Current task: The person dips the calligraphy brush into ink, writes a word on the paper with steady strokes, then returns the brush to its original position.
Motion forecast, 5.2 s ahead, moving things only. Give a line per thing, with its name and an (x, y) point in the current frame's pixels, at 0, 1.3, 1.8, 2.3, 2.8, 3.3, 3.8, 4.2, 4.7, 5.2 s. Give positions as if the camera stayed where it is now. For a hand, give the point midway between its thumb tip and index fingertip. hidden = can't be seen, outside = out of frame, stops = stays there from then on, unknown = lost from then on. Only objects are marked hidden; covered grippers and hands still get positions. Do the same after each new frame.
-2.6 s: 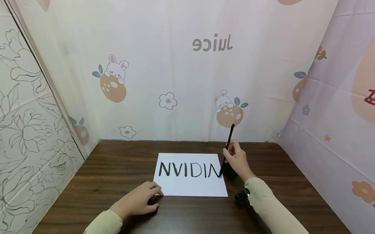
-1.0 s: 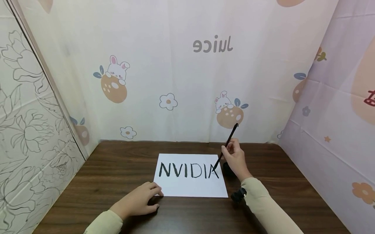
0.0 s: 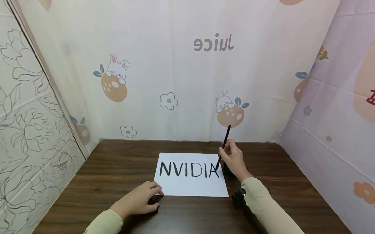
black calligraphy brush: (223, 148) (231, 139) (238, 134) (242, 138) (243, 146) (243, 154) (242, 160) (242, 163) (241, 165) (242, 169)
right hand: (228, 148) (236, 136) (242, 131) (248, 131) (249, 137) (247, 145) (246, 152) (245, 155) (245, 157) (244, 158)

